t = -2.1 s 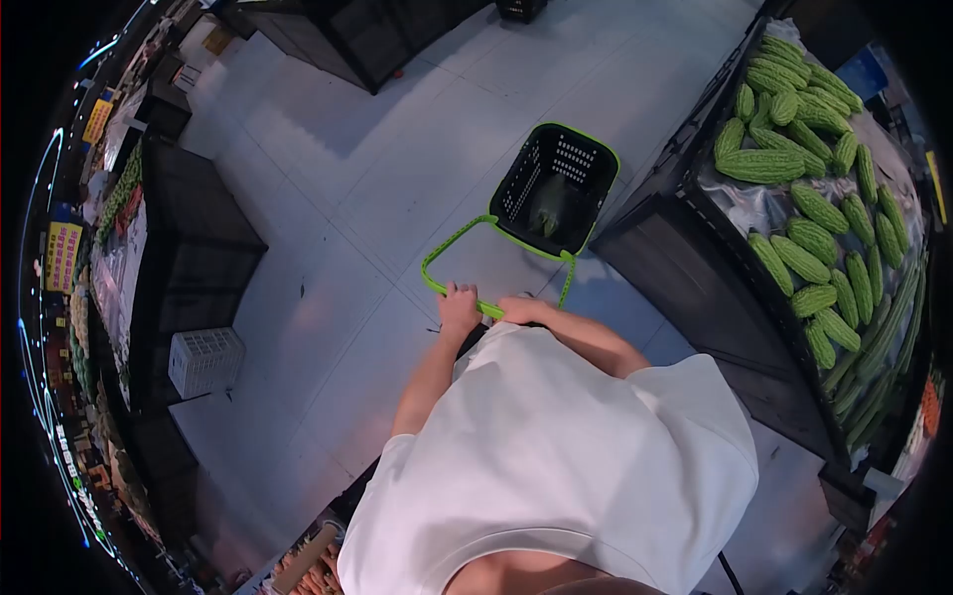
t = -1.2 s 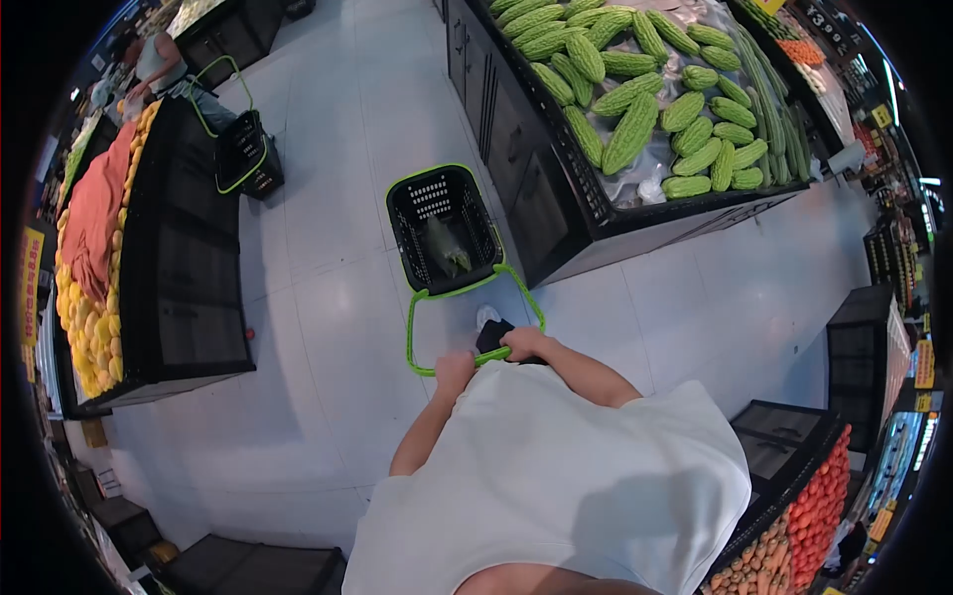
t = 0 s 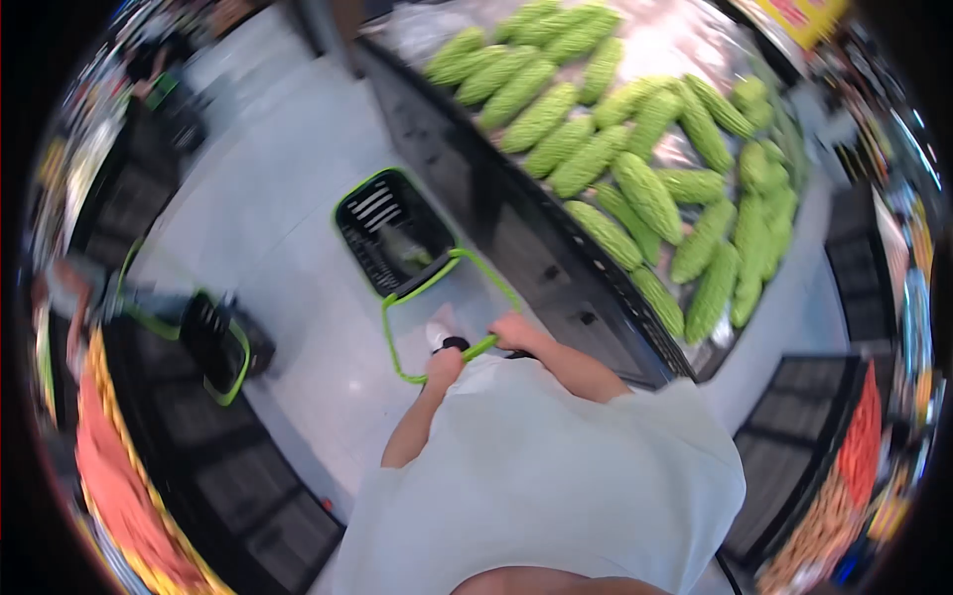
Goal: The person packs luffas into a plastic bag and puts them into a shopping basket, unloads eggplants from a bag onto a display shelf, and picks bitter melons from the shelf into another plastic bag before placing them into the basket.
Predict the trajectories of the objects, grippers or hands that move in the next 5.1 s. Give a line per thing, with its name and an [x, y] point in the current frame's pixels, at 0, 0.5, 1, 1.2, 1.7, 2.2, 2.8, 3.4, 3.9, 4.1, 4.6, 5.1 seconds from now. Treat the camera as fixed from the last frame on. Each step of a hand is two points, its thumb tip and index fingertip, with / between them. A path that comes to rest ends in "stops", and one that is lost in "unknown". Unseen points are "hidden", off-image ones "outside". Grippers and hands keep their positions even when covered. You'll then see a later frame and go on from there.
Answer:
black shopping basket with green handle: [395, 235] [375, 198] [368, 189] [367, 188] [360, 186] [343, 144] [326, 108] stops
clear plastic produce bag: [423, 30] [423, 30] [423, 30] [423, 30] [423, 30] [423, 30] outside [371, 107] [406, 127] [434, 124] [467, 121] [486, 104]
small green bitter melon: [600, 71] [600, 71] [600, 71] [600, 71] [600, 71] [600, 71] [600, 71] [600, 71] [600, 71] [600, 71] [600, 71] [616, 58]
left hand: [460, 360]/[454, 362] [417, 300]/[406, 299] [413, 288]/[401, 289] [414, 290]/[403, 289] [404, 289]/[398, 287] [377, 227]/[373, 227] [348, 180]/[346, 177] [340, 75]/[340, 79] [383, 89]/[373, 82] [389, 81]/[380, 76] [448, 56]/[446, 51] [473, 35]/[476, 33]
right hand: [497, 343]/[492, 337] [448, 280]/[445, 269] [441, 269]/[438, 263] [443, 268]/[440, 263] [441, 266]/[435, 262] [433, 105]/[428, 115] outside [359, 94]/[355, 106] [408, 102]/[417, 100] [472, 106]/[477, 102] [581, 59]/[595, 60] [597, 49]/[632, 57]

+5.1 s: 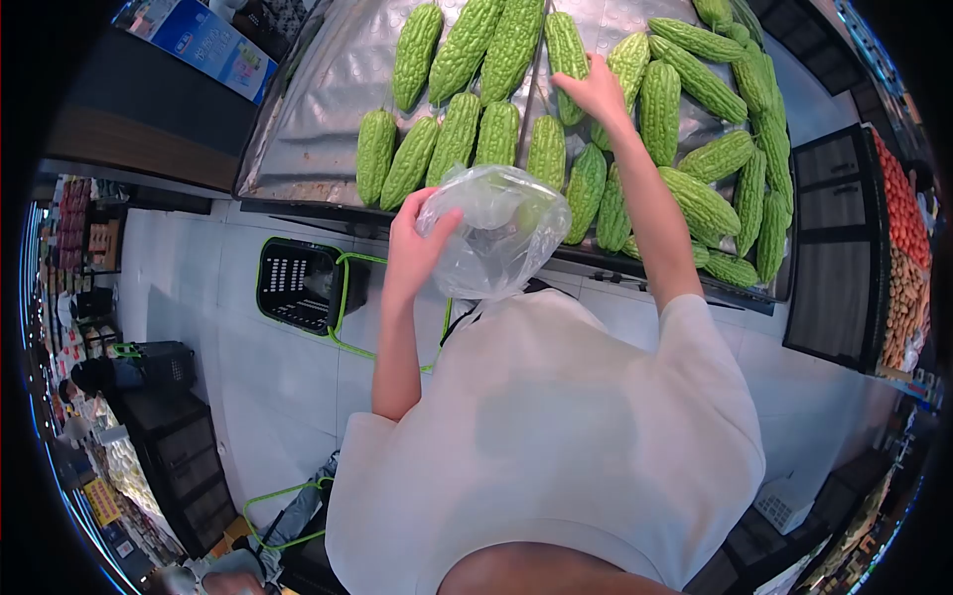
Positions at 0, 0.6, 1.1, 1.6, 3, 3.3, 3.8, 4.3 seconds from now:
clear plastic produce bag: [496, 231] [463, 166] [461, 180] [460, 214] [457, 227] [413, 222] [429, 228] [440, 240]
small green bitter melon: [566, 65] [572, 225] [547, 172] [458, 229] [469, 236] [433, 248] [452, 288] hidden
green bitter melon with long stem: [546, 159] [546, 159] [546, 159] [546, 159] [546, 159] [542, 174] [566, 185] [490, 209]
left hand: [457, 214]/[443, 195] [499, 224]/[482, 199] [493, 296]/[500, 275] [497, 280]/[487, 269] [376, 179]/[397, 169] [365, 184]/[384, 176] [400, 215]/[417, 205] [391, 246]/[405, 224]
right hand: [558, 84]/[592, 61] [510, 257]/[523, 201] [551, 198]/[507, 168] [449, 248]/[455, 187] [564, 173]/[563, 152] [534, 142]/[571, 130] [599, 172]/[625, 143] [460, 221]/[491, 174]

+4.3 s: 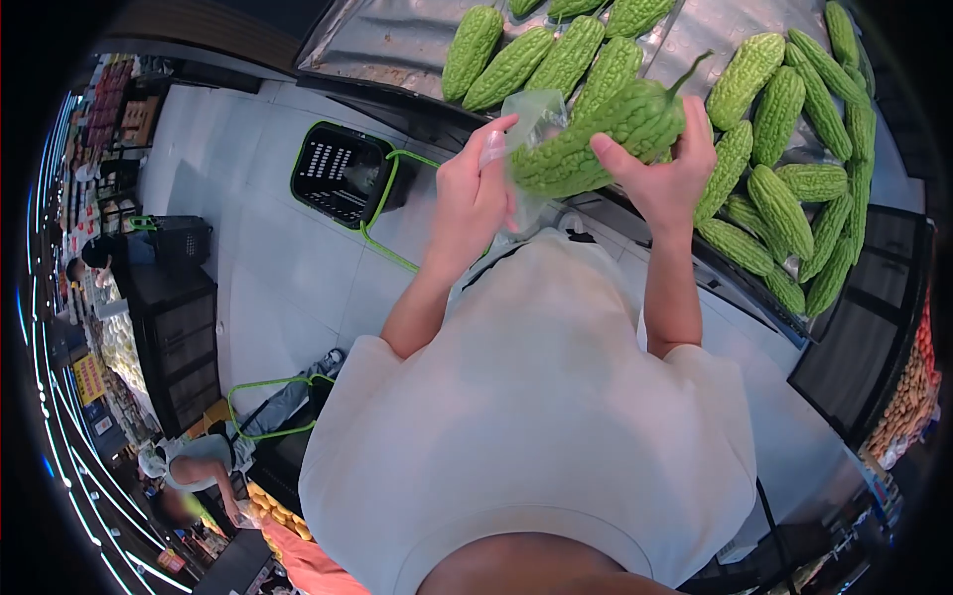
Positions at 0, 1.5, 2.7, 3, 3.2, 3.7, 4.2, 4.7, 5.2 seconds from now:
clear plastic produce bag: [533, 156] [579, 113] [550, 182] [550, 190] [547, 167] [569, 153] [576, 133] [572, 131] [567, 149]
small green bitter melon: hidden [550, 176] [559, 205] [547, 212] [530, 202] hidden hidden hidden hidden
green bitter melon with long stem: [599, 141] [574, 112] hidden hidden hidden hidden hidden hidden hidden
large pale green bitter melon: [744, 80] [745, 69] [585, 85] [691, 113] [726, 106] [603, 80] [591, 105] [583, 108] [569, 131]
left hand: [502, 142]/[519, 124] [539, 21]/[569, 11] [482, 58]/[548, 35] [521, 103]/[540, 44] [550, 102]/[549, 69] [578, 60]/[591, 62] [562, 51]/[555, 58] [494, 38]/[504, 44] [453, 58]/[471, 55]
right hand: [592, 139]/[637, 104] [738, 76]/[759, 80] [638, 158]/[642, 78] [786, 163]/[726, 58] [791, 129]/[776, 83] [570, 87]/[571, 75] [596, 157]/[618, 150] [667, 111]/[671, 139] [665, 76]/[679, 110]

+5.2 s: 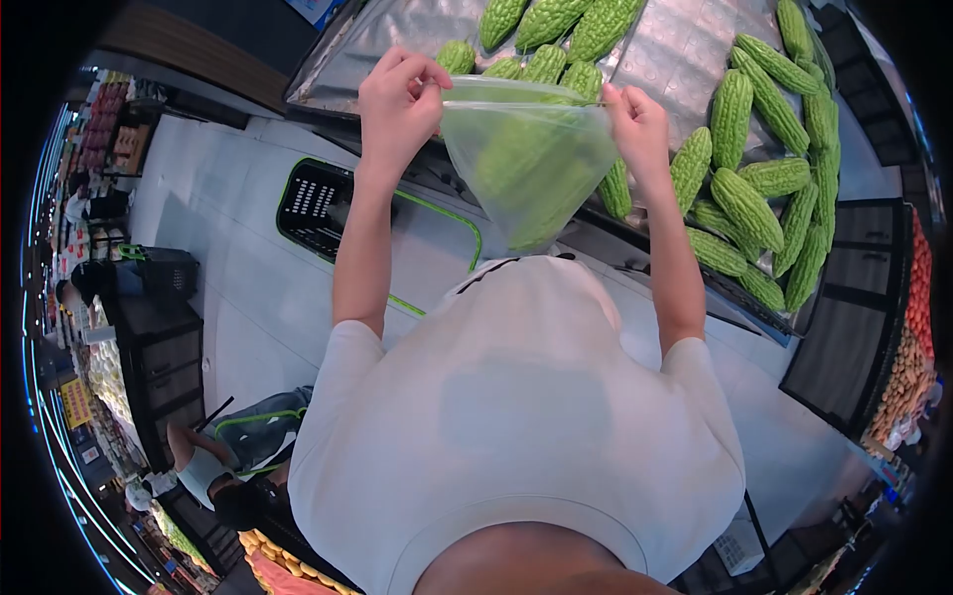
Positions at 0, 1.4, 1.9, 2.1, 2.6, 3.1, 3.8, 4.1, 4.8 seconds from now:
clear plastic produce bag: [527, 161] [465, 186] [402, 296] [395, 327] [380, 439] [325, 481] [231, 348] [205, 282] [253, 234]
large pale green bitter melon: [529, 146] [488, 192] [415, 295] [415, 324] [398, 436] [349, 478] [241, 353] [215, 297] [253, 234]
left hand: [426, 86]/[441, 83] [493, 220]/[443, 137] [369, 336]/[369, 265] [382, 371]/[363, 306] [366, 460]/[336, 407] [362, 514]/[328, 470] [225, 388]/[220, 359] [197, 323]/[186, 288] [221, 226]/[245, 192]
right hand: [611, 89]/[628, 119] [448, 170]/[437, 167] [311, 323]/[310, 313] [273, 340]/[289, 330] [293, 498]/[289, 496] [304, 511]/[262, 467] [205, 346]/[202, 331] [188, 279]/[190, 262] [232, 224]/[245, 216]

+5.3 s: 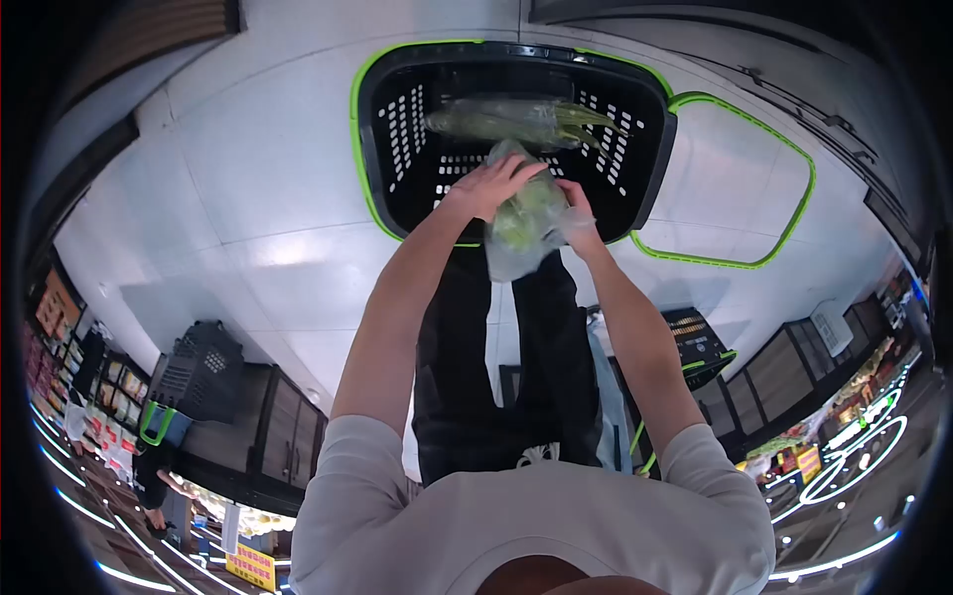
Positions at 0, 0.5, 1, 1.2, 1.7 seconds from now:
black shopping basket with green handle: [512, 141] [512, 141] [512, 141] [512, 141] [492, 136]
clear plastic produce bag: [526, 213] [514, 166] [495, 150] stops
large pale green bitter melon: [524, 211] [504, 165] [489, 152] stops
left hand: [497, 209]/[543, 162] [524, 180]/[521, 145] [487, 244]/[484, 241] [491, 302]/[483, 286] [618, 369]/[608, 359]
right hand: [545, 207]/[555, 182] [565, 174]/[560, 167] [644, 296]/[619, 298] [728, 305]/[716, 301] [755, 254]/[751, 254]

